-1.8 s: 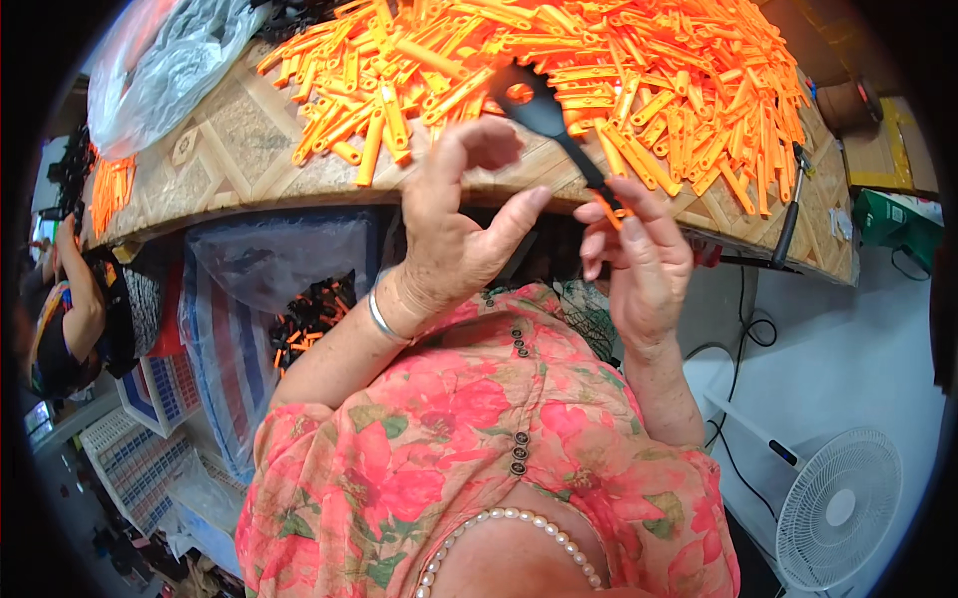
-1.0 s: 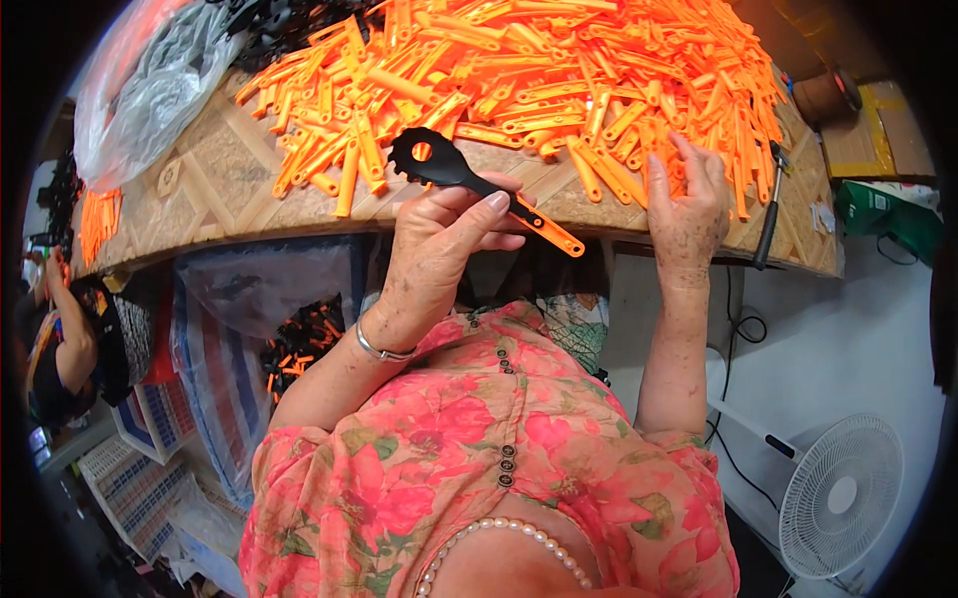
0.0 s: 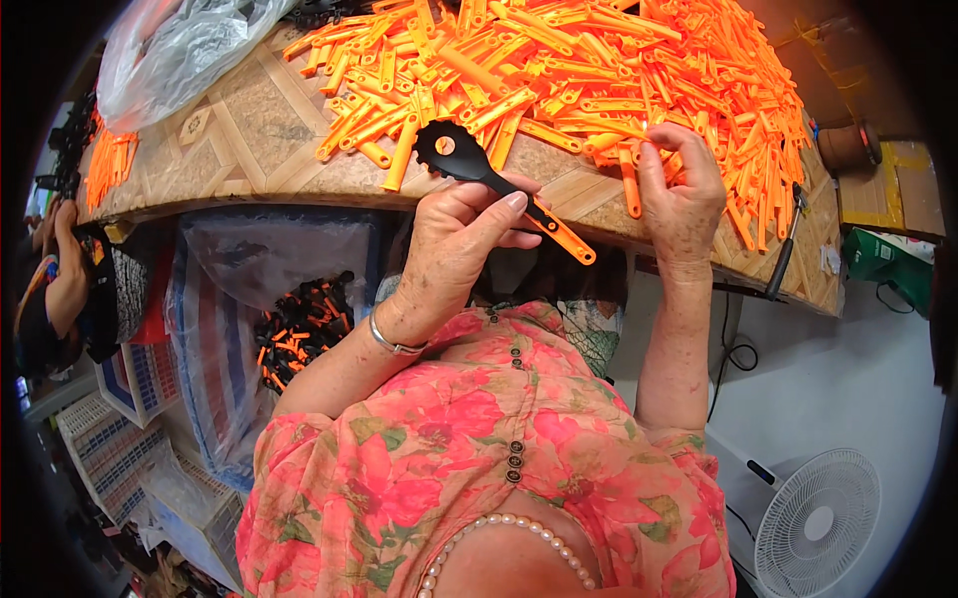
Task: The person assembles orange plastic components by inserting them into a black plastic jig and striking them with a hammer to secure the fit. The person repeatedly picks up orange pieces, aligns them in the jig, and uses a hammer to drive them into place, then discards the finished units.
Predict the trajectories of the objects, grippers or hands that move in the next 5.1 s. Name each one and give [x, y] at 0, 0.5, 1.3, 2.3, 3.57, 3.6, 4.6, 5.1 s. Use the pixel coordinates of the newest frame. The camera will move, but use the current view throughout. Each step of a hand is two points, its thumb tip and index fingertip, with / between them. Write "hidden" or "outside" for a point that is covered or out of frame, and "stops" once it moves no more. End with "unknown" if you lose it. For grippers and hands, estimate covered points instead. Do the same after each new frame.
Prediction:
black pasta server with orange handle: [503, 185] [508, 185] [473, 180] [511, 185] [428, 174] [433, 174] [496, 172] [534, 179]
orange plastic handle cover: hidden hidden hidden hidden [616, 146] [613, 161] [597, 194] [585, 217]
left hand: [519, 196]/[534, 188] [526, 195]/[540, 187] [486, 188]/[506, 179] [524, 195]/[540, 188] [444, 180]/[465, 169] [447, 179]/[467, 168] [517, 181]/[533, 170] [557, 198]/[559, 177]
right hand: [646, 146]/[653, 134] [693, 124]/[694, 112] [727, 113]/[736, 82] [688, 234]/[690, 221] [635, 114]/[632, 123] [634, 124]/[633, 133] [607, 210]/[606, 194] [585, 228]/[591, 195]

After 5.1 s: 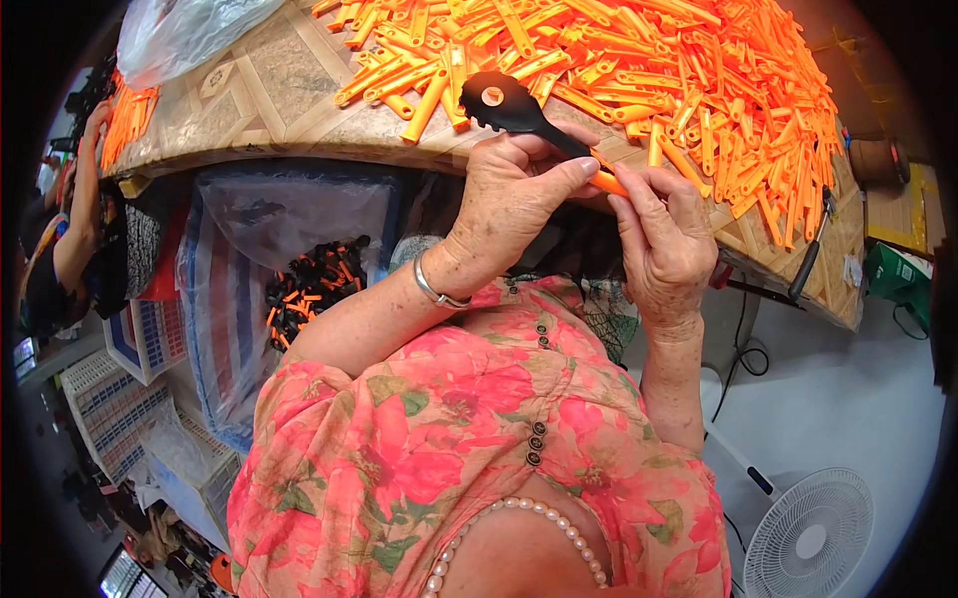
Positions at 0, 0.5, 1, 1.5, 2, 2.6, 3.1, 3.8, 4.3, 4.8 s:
black pasta server with orange handle: [566, 144] [568, 147] [571, 149] [581, 154] [576, 162] [586, 212] [578, 243] [565, 194] [569, 188] [570, 186]
orange plastic handle cover: [617, 187] [619, 195] [623, 188] [622, 190] [629, 213] [647, 227] [623, 209] [585, 152] stops
small hammer with black grip: [814, 242] [814, 242] [814, 242] [814, 242] [814, 242] [814, 242] [814, 242] [810, 249] [643, 223] [640, 216]
left hand: [588, 165]/[592, 145] [595, 167]/[601, 147] [583, 159]/[598, 151] [600, 184]/[606, 159] [599, 195]/[608, 166] [622, 222]/[639, 153] [588, 246]/[610, 248] [571, 200]/[590, 201] [573, 196]/[590, 203] [575, 193]/[591, 205]
right hand: [616, 199]/[624, 164] [617, 206]/[623, 172] [622, 201]/[632, 171] [614, 201]/[625, 174] [607, 219]/[619, 203] [630, 230]/[642, 212] [719, 220]/[728, 190] [789, 259]/[802, 237] [660, 289]/[661, 243] [663, 280]/[662, 228]

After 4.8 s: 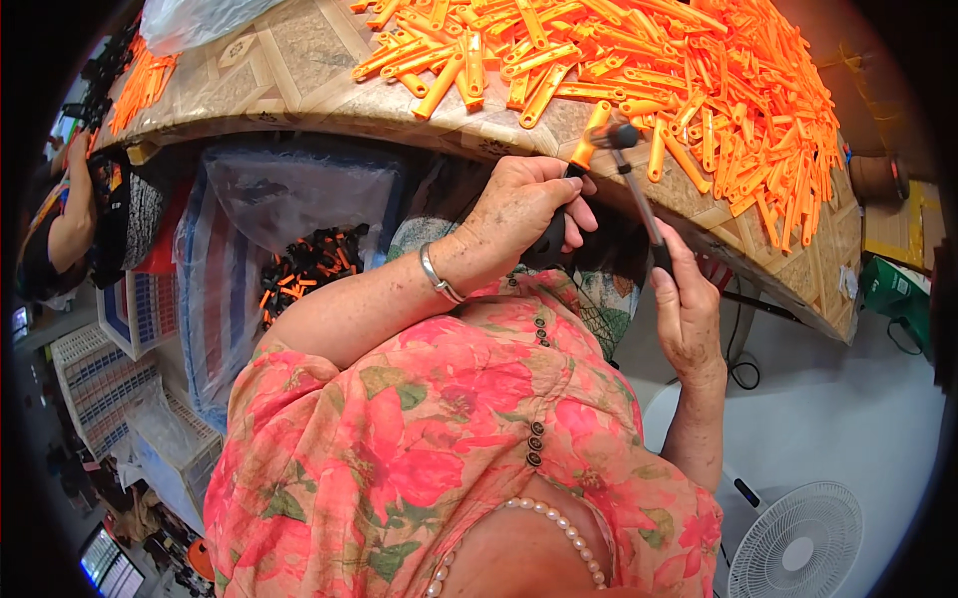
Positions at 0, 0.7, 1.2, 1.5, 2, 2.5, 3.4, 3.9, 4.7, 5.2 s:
black pasta server with orange handle: [575, 173] [575, 172] [573, 172] [575, 164] [558, 177] [260, 262] hidden hidden hidden hidden
orange plastic handle cover: [591, 135] [591, 131] [589, 131] [590, 123] [602, 139] [233, 259] hidden hidden hidden hidden
small hammer with black grip: [642, 205] [640, 224] [643, 219] [626, 222] [828, 261] [824, 250] [817, 241] stops
orange plastic piece: hidden hidden hidden hidden hidden hidden hidden [578, 43] [477, 86] [328, 184]
orange plastic handle half: hidden hidden hidden hidden hidden hidden hidden hidden [614, 124] [629, 101]
left hand: [579, 180]/[595, 193] [581, 177]/[594, 191] [581, 177]/[595, 192] [582, 174]/[596, 190] [545, 184]/[569, 150] [251, 246]/[247, 245] [555, 39]/outside [565, 56]/[578, 11] [503, 92]/[504, 57] [320, 186]/[317, 179]
right hand: [661, 271]/[662, 220] [647, 285]/[650, 238] [648, 291]/[656, 240] [633, 288]/[640, 237] [812, 276]/[828, 270] [812, 257]/[827, 251] [716, 221]/[723, 187] [640, 151]/[641, 117] [602, 129]/[607, 134] [616, 109]/[618, 100]

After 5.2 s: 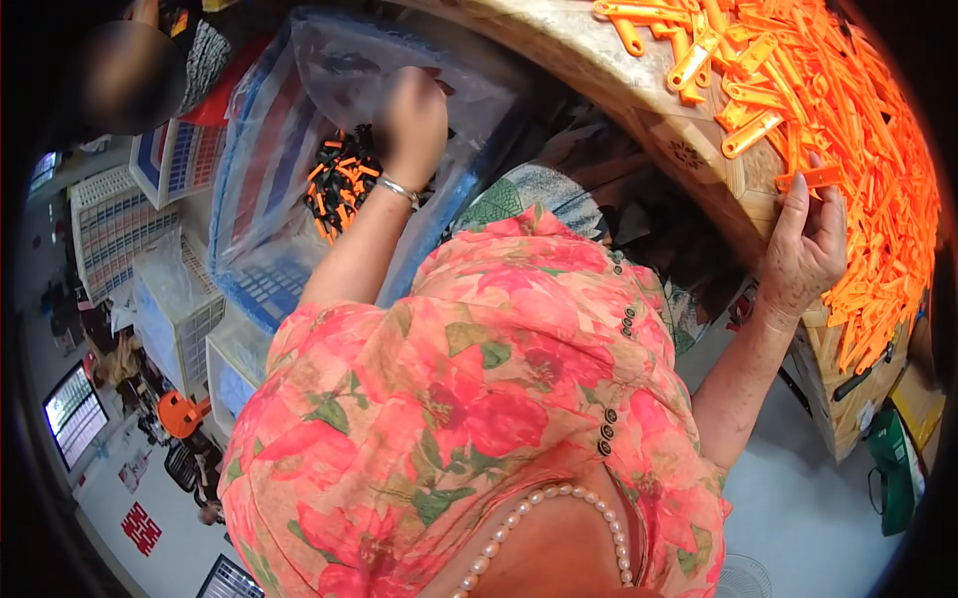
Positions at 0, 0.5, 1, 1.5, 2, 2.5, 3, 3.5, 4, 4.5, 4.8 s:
orange plastic handle half: [808, 178] [819, 134] [816, 146] [832, 165] [821, 165] [836, 203] [828, 235] [806, 263] [789, 270] [782, 278] [774, 280]
black pasta server head: hidden hidden hidden hidden hidden hidden [808, 159] [785, 173] stops
left hand: [432, 84]/[429, 75] outside outside outside unknown
right hand: [794, 176]/[799, 169] [818, 160]/[837, 138] [815, 164]/[826, 142] [824, 168]/[850, 148] [820, 180]/[837, 157] [824, 188]/[849, 177] [820, 229]/[814, 212] [814, 272]/[821, 256] [790, 268]/[803, 261] [782, 262]/[794, 256] [771, 256]/[781, 252]

